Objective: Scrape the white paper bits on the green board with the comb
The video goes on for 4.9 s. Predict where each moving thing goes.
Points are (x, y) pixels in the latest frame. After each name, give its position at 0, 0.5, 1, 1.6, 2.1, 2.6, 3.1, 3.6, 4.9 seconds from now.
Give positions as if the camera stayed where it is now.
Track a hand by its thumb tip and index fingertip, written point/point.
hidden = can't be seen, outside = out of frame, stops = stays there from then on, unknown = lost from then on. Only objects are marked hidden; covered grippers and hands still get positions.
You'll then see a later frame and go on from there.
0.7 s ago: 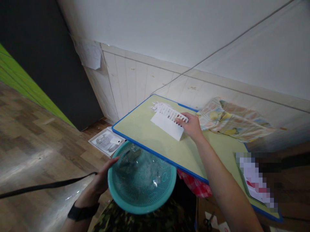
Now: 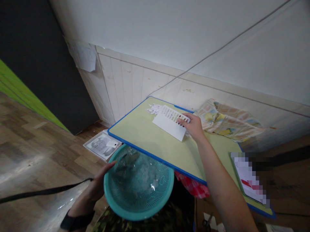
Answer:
white slotted plastic comb scraper: (171, 122) (169, 122) (167, 130) (169, 130) (165, 132) (161, 138) (159, 137) (170, 123) (156, 125)
teal plastic colander basket: (139, 181) (139, 181) (138, 179) (138, 179) (136, 178) (136, 177) (136, 177) (136, 177) (134, 178)
left hand: (119, 164)/(121, 164) (118, 163)/(121, 164) (116, 163)/(121, 163) (116, 163)/(120, 164) (114, 162)/(118, 162) (115, 162)/(118, 162) (115, 162)/(117, 163) (115, 163)/(116, 164) (113, 162)/(113, 163)
right hand: (177, 120)/(178, 117) (175, 120)/(176, 117) (174, 125)/(174, 122) (175, 126)/(177, 125) (171, 129)/(173, 127) (169, 134)/(170, 132) (167, 132)/(167, 130) (177, 119)/(177, 117) (163, 121)/(164, 120)

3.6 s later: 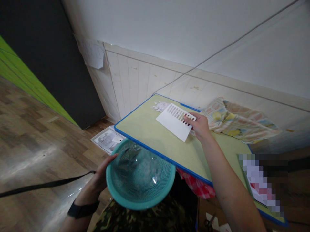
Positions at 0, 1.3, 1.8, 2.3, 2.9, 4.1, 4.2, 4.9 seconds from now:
white slotted plastic comb scraper: (175, 121) (162, 122) (172, 131) (175, 133) (172, 130) (178, 123) (177, 123) (171, 113)
left hand: (121, 157)/(121, 159) (119, 156)/(119, 157) (122, 157)/(122, 158) (121, 157)/(124, 160) (122, 158)/(124, 161) (121, 156)/(127, 153) (121, 156)/(126, 154) (122, 156)/(127, 160)
right hand: (183, 117)/(184, 115) (169, 119)/(170, 117) (180, 126)/(180, 124) (182, 129)/(181, 127) (180, 126)/(180, 123) (186, 120)/(187, 118) (184, 120)/(185, 118) (177, 113)/(176, 110)

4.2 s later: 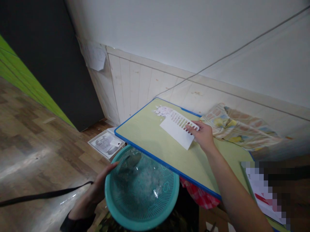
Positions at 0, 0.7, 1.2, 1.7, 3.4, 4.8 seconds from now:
white slotted plastic comb scraper: (179, 128) (173, 118) (173, 119) (177, 126) (205, 143) (189, 125)
left hand: (120, 163)/(126, 161) (122, 163)/(127, 167) (122, 164)/(129, 165) (124, 165)/(129, 165) (129, 167)/(129, 164) (128, 166)/(127, 166)
right hand: (186, 126)/(187, 124) (180, 119)/(178, 115) (180, 120)/(178, 115) (184, 126)/(182, 122) (215, 147)/(212, 142) (196, 125)/(195, 120)

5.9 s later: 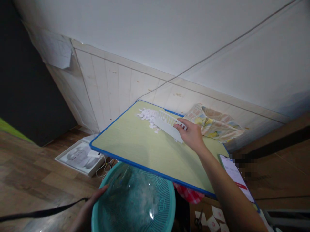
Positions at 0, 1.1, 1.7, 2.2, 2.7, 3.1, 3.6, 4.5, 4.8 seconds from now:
white slotted plastic comb scraper: (170, 125) (183, 137) (181, 141) (192, 142) (200, 141) (199, 139) (192, 135) (171, 125) (149, 114)
left hand: (110, 186)/(113, 185) (110, 186)/(112, 184) (112, 186)/(112, 183) (114, 188)/(114, 183) (112, 187)/(111, 183) (113, 189)/(110, 185) (111, 187)/(110, 183) (108, 186)/(109, 185) (103, 185)/(109, 185)
right hand: (177, 125)/(175, 120) (190, 134)/(188, 130) (189, 138)/(187, 134) (199, 139)/(197, 134) (207, 138)/(206, 132) (206, 135)/(205, 130) (200, 132)/(199, 127) (178, 122)/(178, 117) (154, 112)/(152, 107)

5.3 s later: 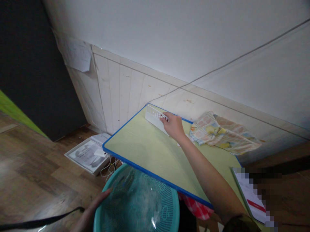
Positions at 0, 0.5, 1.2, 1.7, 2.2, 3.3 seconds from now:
white slotted plastic comb scraper: (156, 119) (157, 121) (156, 126) (161, 128) (161, 129) (156, 139)
right hand: (163, 118)/(160, 116) (164, 123)/(162, 118) (163, 126)/(162, 122) (168, 126)/(168, 123) (168, 128)/(167, 124) (165, 139)/(163, 138)

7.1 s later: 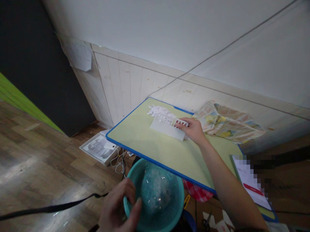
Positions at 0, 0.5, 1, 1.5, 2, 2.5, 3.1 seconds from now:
white slotted plastic comb scraper: (169, 126) (173, 130) (182, 127) (162, 132) (166, 139) (168, 144) (180, 130)
teal plastic colander basket: (155, 195) (155, 196) (148, 196) (134, 186) (137, 184) (143, 185) (143, 185)
left hand: (135, 190)/(128, 202) (135, 196)/(137, 189) (127, 195)/(126, 197) (113, 182)/(114, 181) (113, 178)/(117, 176) (118, 178)/(123, 179) (119, 176)/(124, 177)
right hand: (176, 124)/(176, 122) (180, 128)/(179, 125) (190, 125)/(189, 122) (170, 131)/(168, 127) (174, 138)/(172, 133) (176, 141)/(175, 137) (186, 128)/(187, 125)

